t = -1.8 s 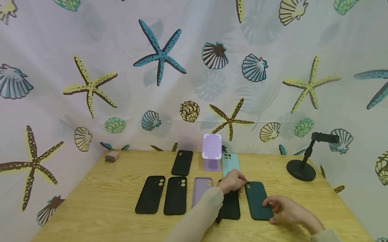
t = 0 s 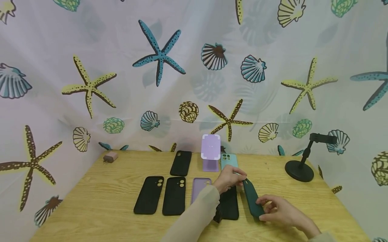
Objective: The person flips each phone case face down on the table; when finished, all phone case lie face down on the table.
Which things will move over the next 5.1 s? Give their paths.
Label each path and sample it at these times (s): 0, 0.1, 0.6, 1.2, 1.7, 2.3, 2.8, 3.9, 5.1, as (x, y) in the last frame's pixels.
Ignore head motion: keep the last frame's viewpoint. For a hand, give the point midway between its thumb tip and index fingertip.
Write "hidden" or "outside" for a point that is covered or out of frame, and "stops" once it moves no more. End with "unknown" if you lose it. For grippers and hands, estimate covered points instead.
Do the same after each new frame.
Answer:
left hand: (231, 170) (232, 170) (233, 169) (237, 169) (235, 174) (230, 177) (227, 177) (226, 173) (191, 168)
right hand: (241, 200) (240, 198) (236, 193) (240, 197) (246, 198) (248, 200) (248, 204) (246, 203) (215, 184)

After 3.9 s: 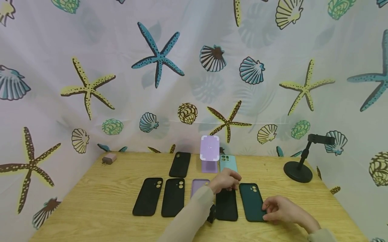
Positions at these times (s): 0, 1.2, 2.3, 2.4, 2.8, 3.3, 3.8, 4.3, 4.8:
left hand: (225, 174) (190, 169) (164, 160) (164, 161) (163, 164) (163, 163) (162, 161) (165, 157) (170, 156)
right hand: (246, 204) (214, 186) (179, 169) (179, 168) (180, 169) (180, 169) (177, 171) (175, 170) (174, 165)

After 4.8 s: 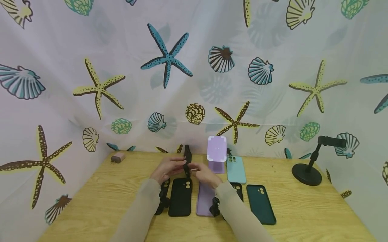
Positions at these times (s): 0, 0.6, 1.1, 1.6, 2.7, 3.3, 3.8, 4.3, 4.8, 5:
left hand: (177, 156) (182, 157) (181, 159) (176, 162) (172, 163) (177, 159) (189, 160) (205, 165) (215, 169) (215, 168)
right hand: (181, 165) (182, 159) (182, 162) (184, 165) (184, 168) (187, 165) (199, 165) (219, 165) (231, 166) (232, 167)

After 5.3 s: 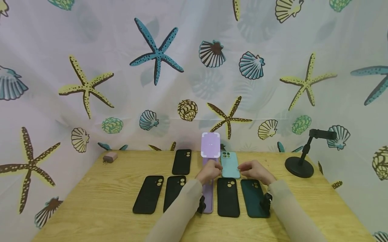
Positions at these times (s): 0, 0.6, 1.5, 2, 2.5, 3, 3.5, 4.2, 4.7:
left hand: (209, 166) (210, 166) (215, 162) (218, 159) (220, 158) (222, 160) (219, 162) (214, 167) (213, 166)
right hand: (225, 165) (225, 167) (224, 166) (221, 161) (220, 158) (223, 155) (226, 157) (227, 162) (226, 165)

